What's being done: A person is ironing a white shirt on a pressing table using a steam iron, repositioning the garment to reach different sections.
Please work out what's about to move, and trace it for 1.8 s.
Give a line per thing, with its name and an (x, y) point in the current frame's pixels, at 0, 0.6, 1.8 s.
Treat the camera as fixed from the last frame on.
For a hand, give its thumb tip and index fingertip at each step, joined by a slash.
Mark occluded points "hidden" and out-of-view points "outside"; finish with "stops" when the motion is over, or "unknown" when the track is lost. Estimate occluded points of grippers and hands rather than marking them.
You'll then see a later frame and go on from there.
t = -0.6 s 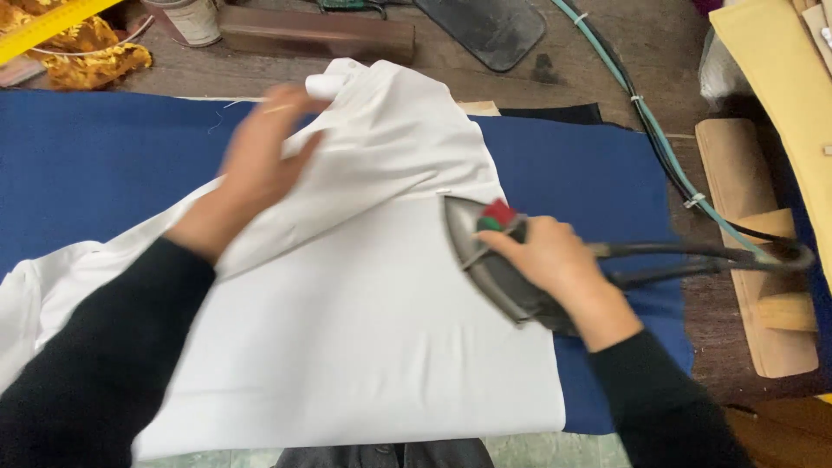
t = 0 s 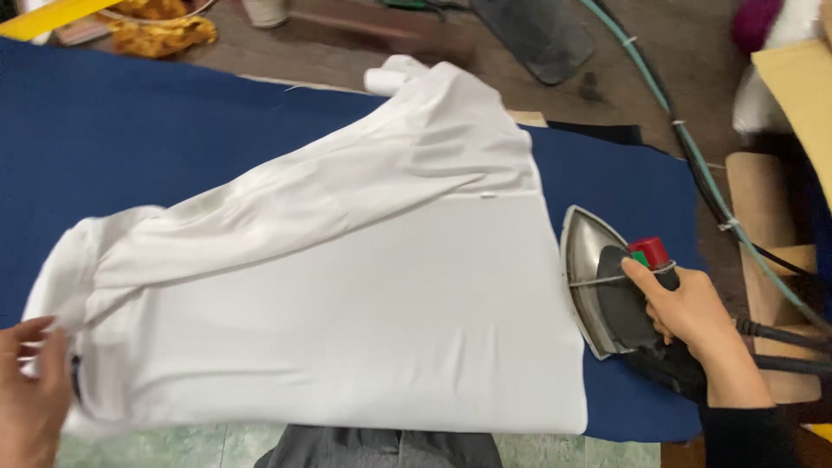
steam iron with red button: (624, 299) (286, 309) (630, 289)
left hand: (61, 332)/(58, 318) (138, 342)/(129, 327) (104, 330)/(99, 306)
right hand: (624, 263)/(657, 301) (241, 354)/(308, 306) (636, 257)/(662, 294)

